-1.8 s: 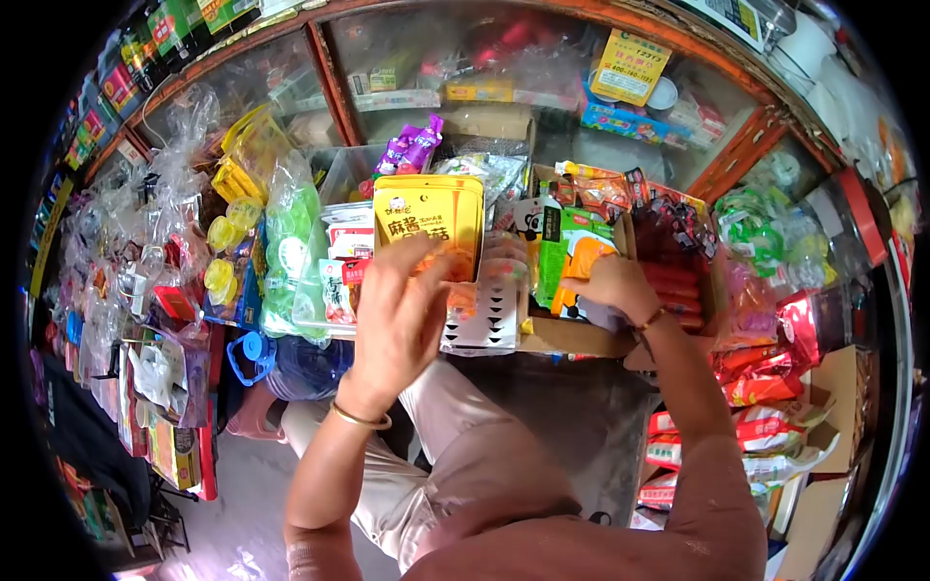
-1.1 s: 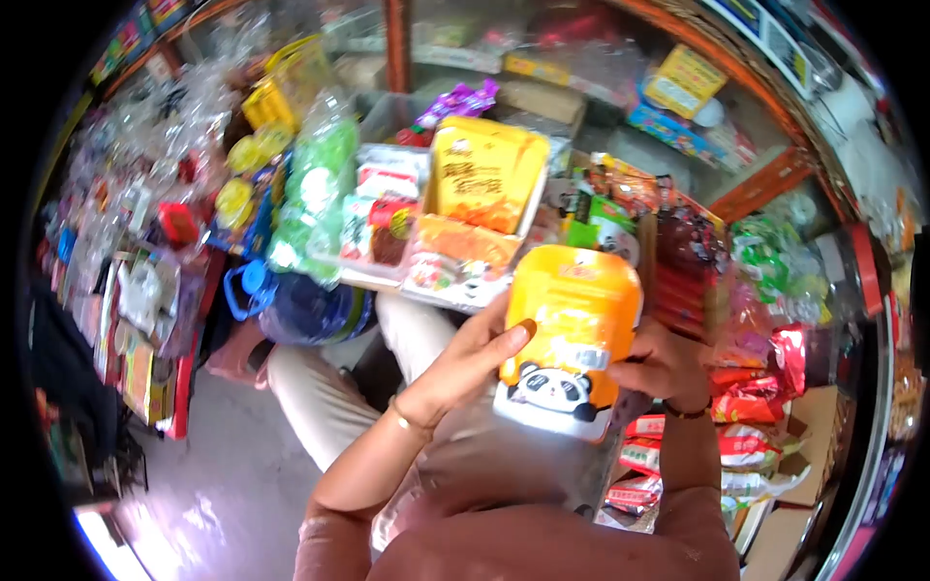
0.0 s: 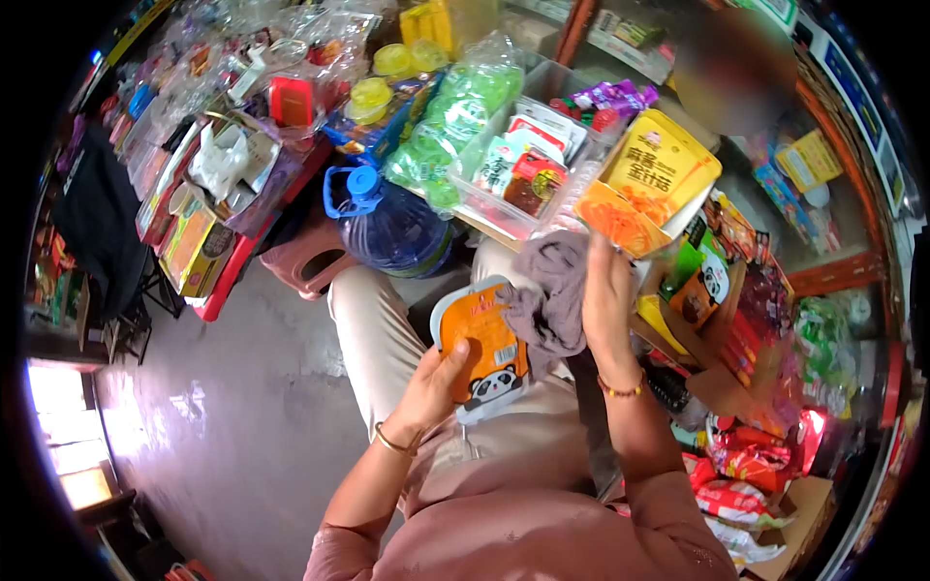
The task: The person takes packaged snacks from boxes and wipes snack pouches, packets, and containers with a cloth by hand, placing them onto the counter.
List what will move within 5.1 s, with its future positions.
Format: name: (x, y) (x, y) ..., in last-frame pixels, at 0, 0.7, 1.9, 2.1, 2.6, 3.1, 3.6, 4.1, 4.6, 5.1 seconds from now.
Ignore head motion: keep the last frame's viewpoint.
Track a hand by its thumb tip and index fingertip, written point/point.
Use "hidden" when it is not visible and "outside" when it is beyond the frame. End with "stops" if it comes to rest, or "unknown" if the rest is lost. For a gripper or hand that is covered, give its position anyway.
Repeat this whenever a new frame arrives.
stack of orange panda sauce pouches: (481, 346) (454, 326) (438, 343) (493, 355) (551, 402) (527, 385) (497, 357) (447, 321) (407, 268) (458, 293)
gray-purple cloth: (549, 298) (530, 339) (413, 313) (526, 307) (552, 333) (513, 316) (592, 256) (566, 269) (435, 247) (534, 271)
left hand: (471, 345)/(488, 354) (400, 308)/(434, 295) (464, 338)/(483, 342) (480, 352)/(494, 330) (559, 342)/(570, 313) (525, 342)/(534, 304) (481, 353)/(500, 327) (404, 324)/(431, 298) (397, 290)/(434, 257) (410, 296)/(461, 270)
right hand: (574, 244)/(556, 264) (506, 330)/(496, 324) (453, 297)/(439, 279) (547, 254)/(538, 257) (574, 345)/(585, 301) (553, 311)/(547, 281) (595, 243)/(588, 222) (588, 225)/(577, 204) (441, 263)/(437, 219) (509, 281)/(531, 231)

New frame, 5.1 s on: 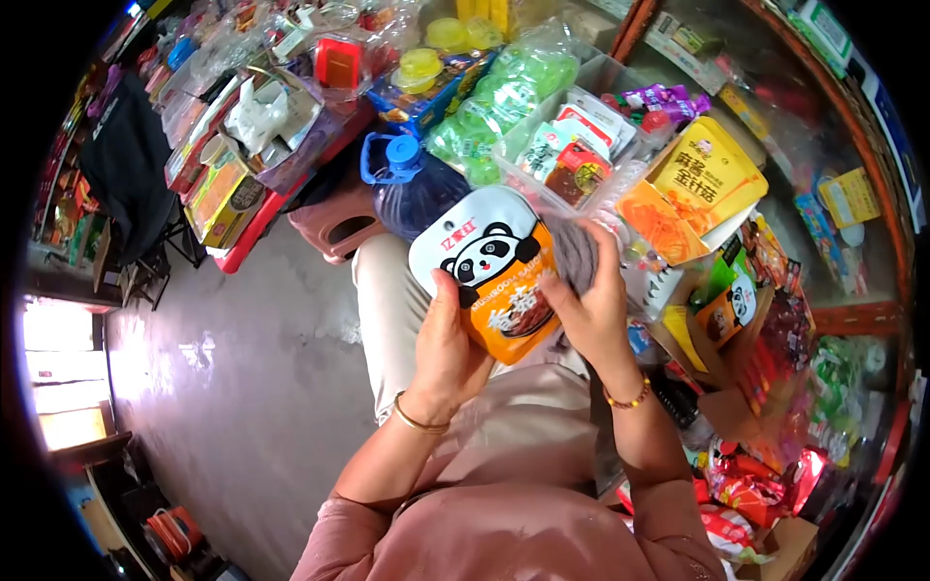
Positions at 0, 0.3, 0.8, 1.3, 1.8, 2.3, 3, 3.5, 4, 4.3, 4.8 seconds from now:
stack of orange panda sauce pouches: (491, 273) (643, 316) (662, 330) (617, 239) (501, 239) (418, 221) (430, 299) (451, 349) (447, 379) (448, 344) (442, 353)
gray-purple cloth: (573, 261) (694, 336) (759, 368) (586, 292) (503, 300) (465, 270) (412, 229) (415, 239) (388, 268) (492, 343) (420, 263)
left hand: (440, 269)/(496, 250) (608, 325)/(639, 318) (619, 290)/(659, 300) (598, 326)/(606, 278) (408, 261)/(500, 239) (413, 262)/(437, 226) (413, 306)/(464, 280) (395, 299)/(457, 277) (354, 296)/(438, 256) (389, 299)/(454, 273) (412, 316)/(459, 288)
right hand: (545, 268)/(574, 220) (677, 332)/(689, 299) (803, 341)/(811, 338) (583, 333)/(596, 275) (553, 283)/(508, 256) (516, 286)/(549, 248) (410, 270)/(420, 208) (411, 240)/(420, 211) (401, 292)/(401, 264) (443, 225)/(451, 227) (433, 284)/(431, 254)

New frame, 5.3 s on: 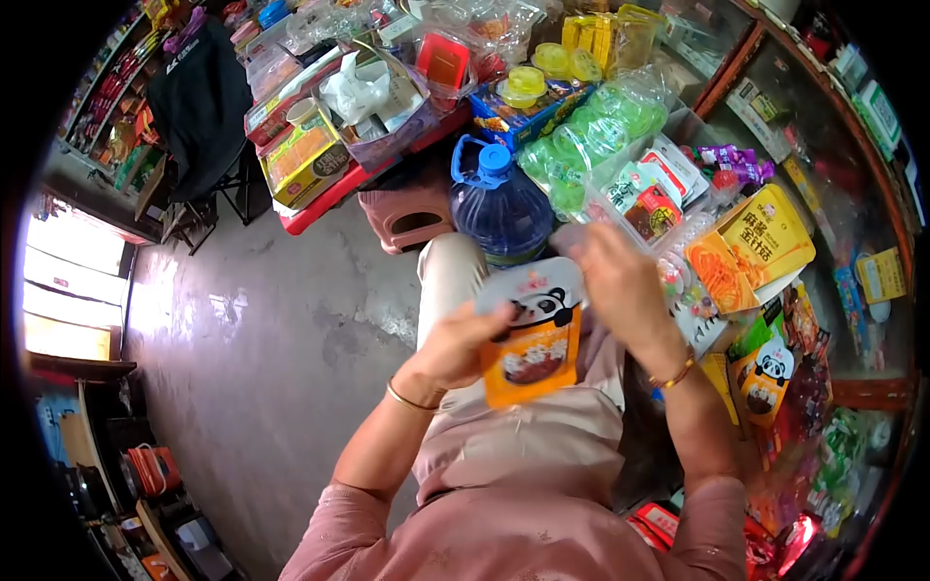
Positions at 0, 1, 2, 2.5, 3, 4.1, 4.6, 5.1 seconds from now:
stack of orange panda sauce pouches: (530, 333) (510, 253) (608, 342) (683, 364) (789, 270) (761, 168) (754, 166) (650, 183)
gray-purple cloth: (574, 244) (519, 328) (688, 348) (756, 354) (816, 255) (786, 175) (782, 170) (701, 181)
left hand: (506, 304)/(531, 277) (477, 234)/(532, 218) (643, 323)/(607, 243) (722, 364)/(748, 313) (769, 192)/(784, 157) (657, 200)/(658, 188) (654, 195)/(664, 163) (647, 206)/(629, 201)
right hand: (577, 259)/(581, 244) (520, 349)/(520, 320) (635, 316)/(640, 279) (737, 377)/(746, 345) (829, 254)/(834, 229) (785, 143)/(787, 144) (781, 141)/(783, 143) (688, 143)/(693, 155)

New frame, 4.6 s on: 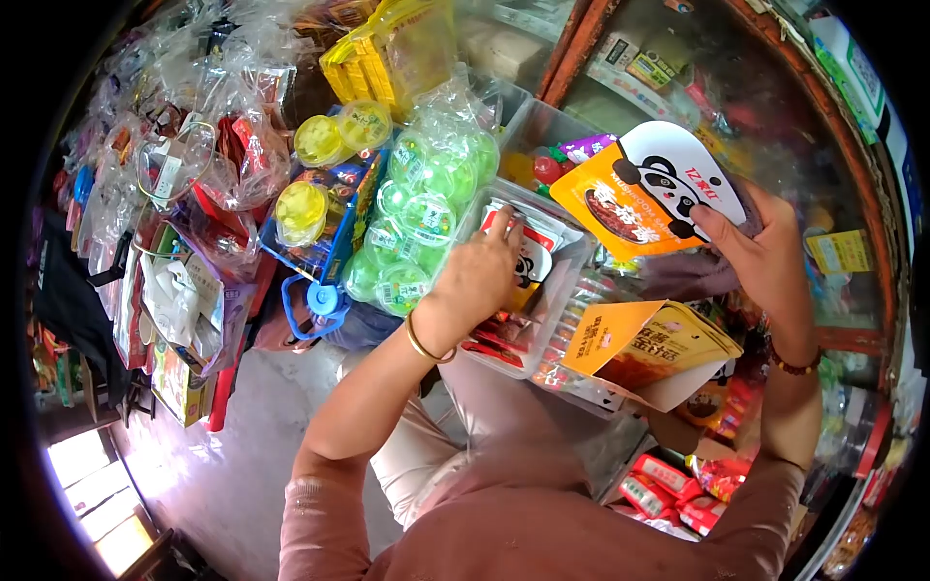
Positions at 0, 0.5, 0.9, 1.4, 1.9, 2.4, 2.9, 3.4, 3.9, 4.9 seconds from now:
stack of orange panda sauce pouches: (648, 192) (503, 254) (514, 268) (525, 252) (516, 248) stops
orange panda sauce pouch: (700, 402) (700, 402) (700, 402) (700, 402) (704, 384) (723, 439) (553, 476) (509, 497) (465, 513) (409, 450)
gray-purple cloth: (695, 267) (560, 296) (721, 254) (761, 395) (733, 410) (737, 482) (677, 514) (474, 526) (524, 578) (461, 490)
left hand: (509, 283)/(512, 230) (498, 336)/(474, 332) (497, 313)/(512, 290) (556, 305)/(552, 283) (611, 447)/(621, 439) (651, 519)/(676, 446) (518, 500)/(549, 460) (493, 519)/(513, 502) (413, 541)/(438, 498) (378, 475)/(393, 426)
right hand: (697, 212)/(699, 194) (527, 248)/(544, 235) (738, 219)/(727, 205) (759, 381)/(774, 375) (725, 400)/(731, 391) (721, 471)/(735, 457) (666, 523)/(683, 499) (477, 546)/(473, 512) (498, 580)/(487, 568) (475, 490)/(470, 478)

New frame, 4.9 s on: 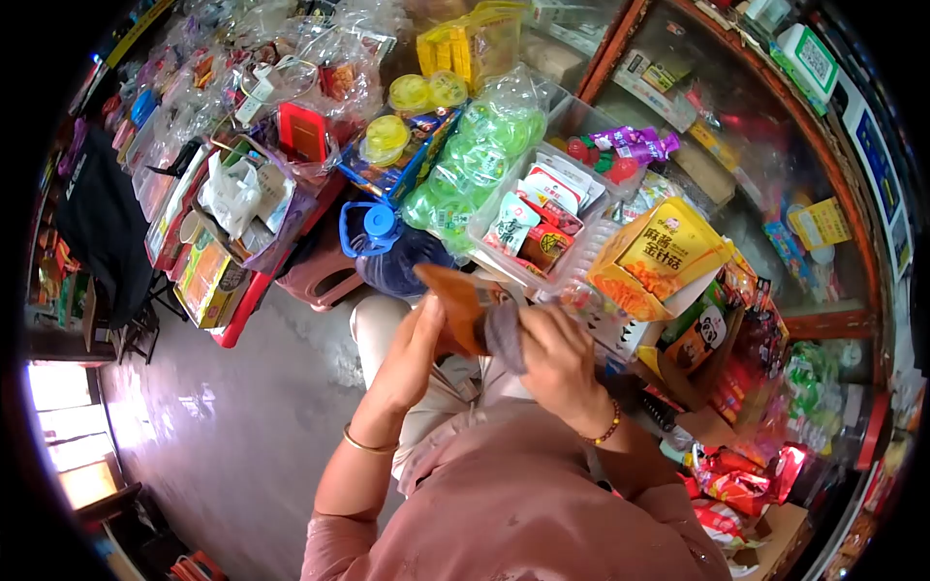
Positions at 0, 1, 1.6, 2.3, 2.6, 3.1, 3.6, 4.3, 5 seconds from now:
orange panda sauce pouch: (456, 308) (572, 329) (593, 286) (592, 234) hidden hidden hidden hidden hidden
gray-purple cloth: (504, 337) (622, 338) (625, 318) (609, 263) (559, 276) (684, 333) (697, 275) (735, 247) (730, 294)
yellow display box of enoki snack packets: (660, 259) (660, 259) (660, 259) (660, 259) (660, 259) (660, 259) (651, 229) (676, 231) (680, 237)
left hand: (436, 295)/(451, 275) (540, 228)/(541, 221) (548, 209)/(553, 200) (530, 235)/(549, 229) (540, 257)/(564, 223) (576, 251)/(572, 228) (648, 199)/(611, 163) (648, 264)/(629, 214) (638, 258)/(639, 194)
right hand: (516, 340)/(515, 321) (592, 347)/(593, 329) (595, 313)/(606, 293) (583, 258)/(614, 247) (530, 291)/(578, 264) (686, 320)/(702, 305) (701, 207)/(690, 215) (728, 218)/(718, 202) (729, 240)/(729, 211)

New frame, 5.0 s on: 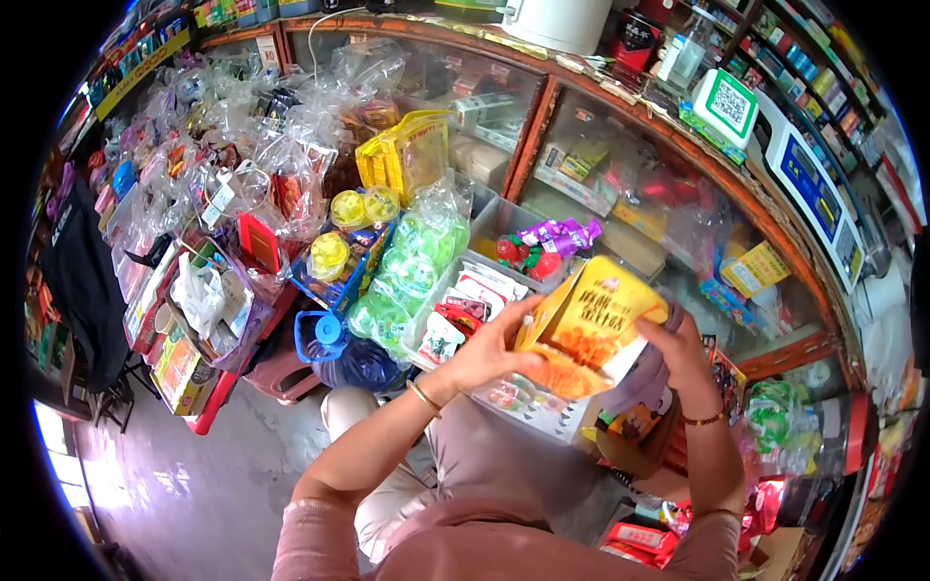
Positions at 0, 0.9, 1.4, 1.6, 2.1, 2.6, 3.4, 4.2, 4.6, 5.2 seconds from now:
gray-purple cloth: (644, 375) (623, 258) (574, 226) (565, 222) (564, 212) (562, 199) (533, 162) (520, 157) (507, 168) (566, 128)
yellow display box of enoki snack packets: (589, 331) (587, 191) (540, 172) (524, 179) (512, 183) (511, 186) (505, 207) (506, 210) (501, 218) (526, 182)
left hand: (541, 361)/(544, 299) (516, 256)/(519, 237) (536, 243)/(528, 249) (535, 248)/(532, 243) (543, 247)/(532, 253) (526, 253)/(517, 253) (552, 248)/(553, 228) (557, 248)/(559, 224) (556, 254)/(556, 230) (529, 230)/(529, 218)
right hand: (637, 325)/(638, 295) (640, 207)/(640, 195) (582, 179)/(579, 169) (565, 175)/(564, 165) (552, 166)/(552, 159) (555, 167)/(551, 158) (526, 170)/(520, 168) (526, 164)/(516, 168) (514, 176)/(502, 181) (570, 145)/(549, 132)

